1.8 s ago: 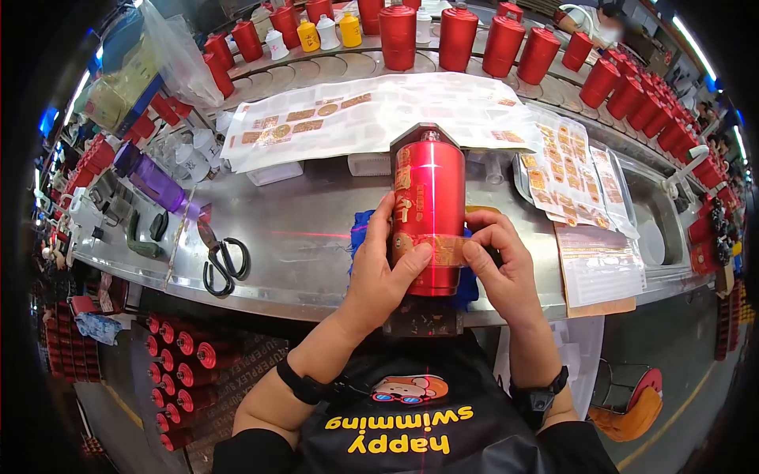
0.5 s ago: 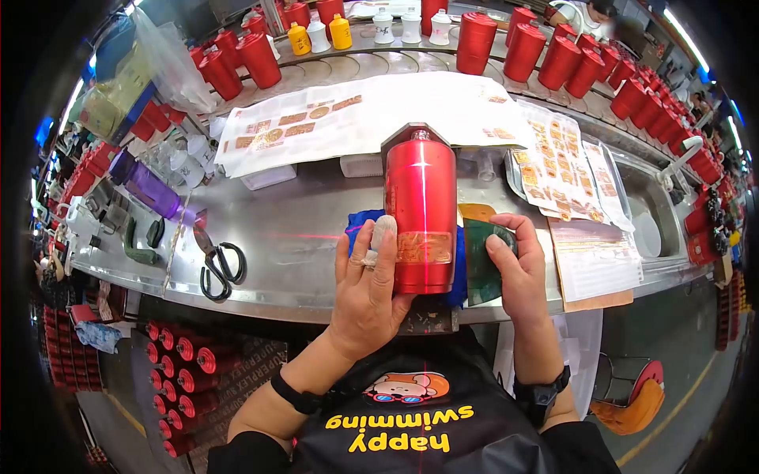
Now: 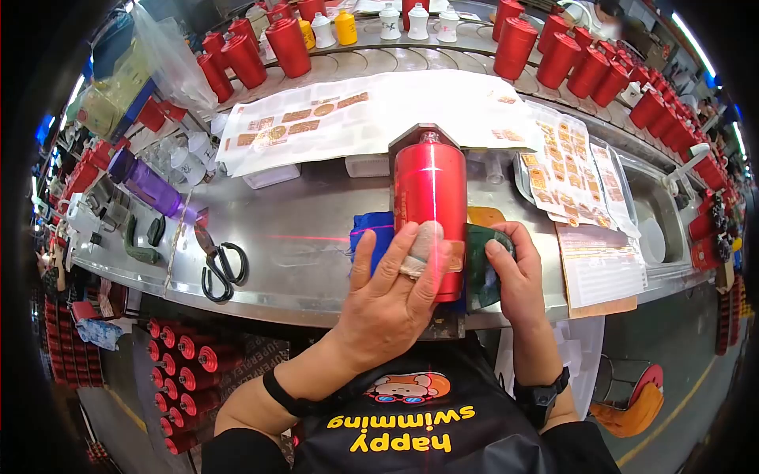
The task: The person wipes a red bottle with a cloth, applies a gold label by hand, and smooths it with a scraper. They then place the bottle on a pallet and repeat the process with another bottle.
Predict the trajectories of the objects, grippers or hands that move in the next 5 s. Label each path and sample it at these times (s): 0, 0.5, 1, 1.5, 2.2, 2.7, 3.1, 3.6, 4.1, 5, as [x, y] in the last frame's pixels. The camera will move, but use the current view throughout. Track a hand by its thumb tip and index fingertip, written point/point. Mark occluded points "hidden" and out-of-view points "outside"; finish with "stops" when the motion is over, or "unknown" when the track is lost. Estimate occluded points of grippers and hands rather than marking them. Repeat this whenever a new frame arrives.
dark green scraper: [483, 263] [483, 259] [486, 279] [475, 281] [484, 285] [486, 283] [486, 286] [487, 256] [487, 224] hidden
gold label strip: [446, 255] [424, 251] [434, 260] [441, 256] [445, 255] [439, 256] [441, 254] [442, 253] [442, 257] [434, 257]
left hand: [426, 300]/[443, 246] [442, 315]/[468, 282] [416, 296]/[409, 251] [437, 280]/[428, 240] [431, 301]/[426, 259] [428, 294]/[418, 256] [431, 274]/[426, 255] [430, 271]/[428, 262] [424, 286]/[418, 266] [416, 301]/[408, 276]
right hand: [488, 243]/[488, 231] [486, 242]/[487, 232] [485, 260]/[484, 246] [469, 261]/[465, 244] [481, 268]/[475, 251] [484, 264]/[478, 251] [488, 266]/[481, 248] [470, 256]/[451, 230] [476, 257]/[458, 233] [453, 264]/[465, 256]

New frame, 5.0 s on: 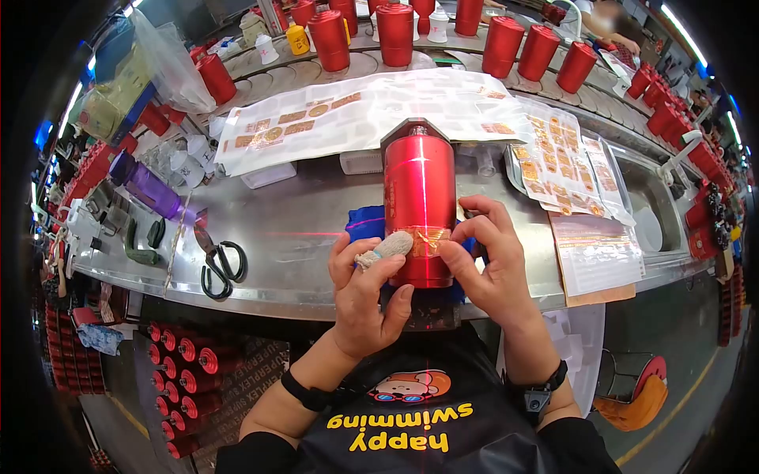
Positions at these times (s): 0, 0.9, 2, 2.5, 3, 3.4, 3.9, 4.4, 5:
dark green scraper: hidden [492, 235] [459, 313] [452, 317] [486, 249] [474, 252] [459, 286] [426, 242] [433, 253]
left hand: [409, 287]/[399, 260] [440, 297]/[444, 261] [418, 287]/[381, 225] [415, 286]/[376, 220] [444, 244]/[375, 177] [416, 223]/[381, 177] [416, 281]/[375, 207] stops
right hand: [444, 248]/[455, 241] [485, 230]/[495, 215] [453, 288]/[446, 266] [440, 299]/[432, 276] [489, 233]/[487, 230] [474, 240]/[473, 235] [449, 287]/[446, 266] [445, 250]/[439, 230] [435, 240]/[437, 219]

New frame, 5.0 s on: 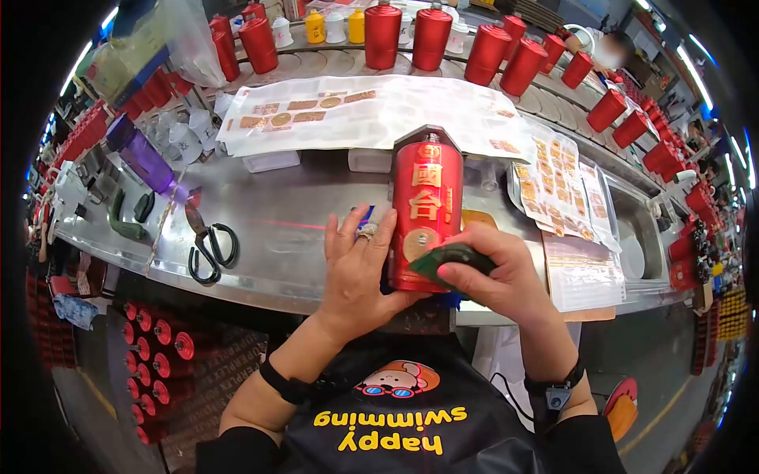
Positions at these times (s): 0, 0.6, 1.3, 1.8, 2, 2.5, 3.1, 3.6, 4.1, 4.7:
dark green scraper: [448, 263] [485, 216] [477, 253] [473, 252] [463, 258] [484, 261] [462, 261] [487, 237] hidden hidden
left hand: [425, 290]/[389, 212] [425, 291]/[389, 211] [429, 291]/[399, 214] [429, 294]/[398, 214] [434, 291]/[401, 232] [419, 255]/[405, 236] [428, 266]/[407, 244] [407, 239]/[397, 244] stops
right hand: [452, 250]/[455, 230] [465, 226]/[471, 211] [471, 240]/[473, 224] [463, 241]/[462, 224] [457, 246]/[459, 229] [480, 248]/[482, 234] [460, 251]/[463, 236] [491, 249]/[487, 222] [435, 246]/[470, 198] [440, 242]/[469, 197]

